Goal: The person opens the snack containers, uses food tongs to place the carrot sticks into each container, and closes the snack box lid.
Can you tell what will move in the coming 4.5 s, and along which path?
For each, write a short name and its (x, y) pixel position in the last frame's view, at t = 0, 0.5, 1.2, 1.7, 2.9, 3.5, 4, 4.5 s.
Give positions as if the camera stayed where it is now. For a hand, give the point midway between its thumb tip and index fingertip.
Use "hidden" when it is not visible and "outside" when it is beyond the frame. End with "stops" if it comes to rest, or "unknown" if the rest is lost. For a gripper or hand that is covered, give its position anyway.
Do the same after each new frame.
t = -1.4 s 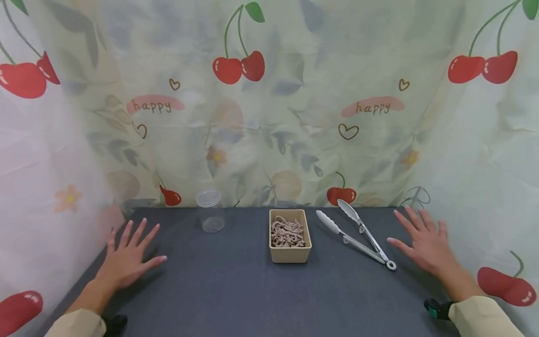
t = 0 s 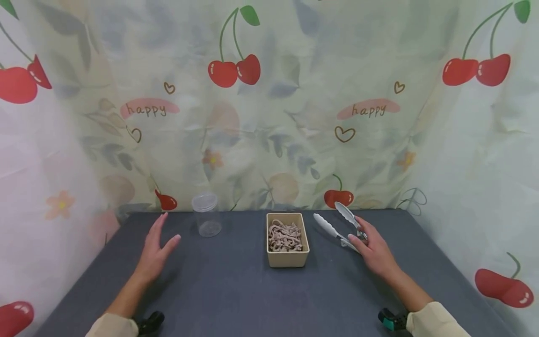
clear plastic jar: (207, 219) (207, 219) (207, 219) (207, 219) (209, 217) (214, 211) (222, 214) (228, 225)
clear round plastic lid: (205, 202) (205, 202) (205, 202) (205, 202) (206, 199) (211, 192) (218, 196) (224, 207)
left hand: (177, 222) (183, 213) (196, 205) (204, 204) (210, 201) (215, 196) (223, 199) (228, 210)
right hand: (349, 224) (333, 227) (309, 233) (303, 236) stops

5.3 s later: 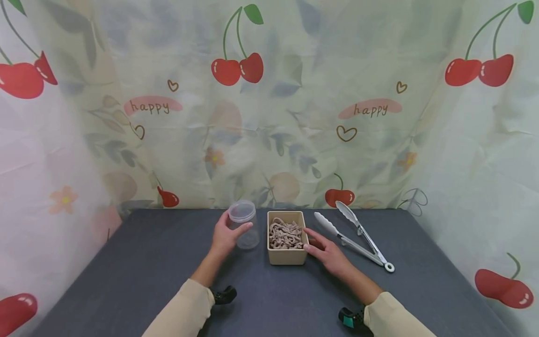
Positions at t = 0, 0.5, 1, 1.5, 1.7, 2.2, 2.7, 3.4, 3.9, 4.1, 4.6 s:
right hand: (302, 235) (303, 234) (303, 234) (303, 235) (303, 235) (303, 235) (303, 234) (298, 220) (283, 208) (276, 207) (258, 205)

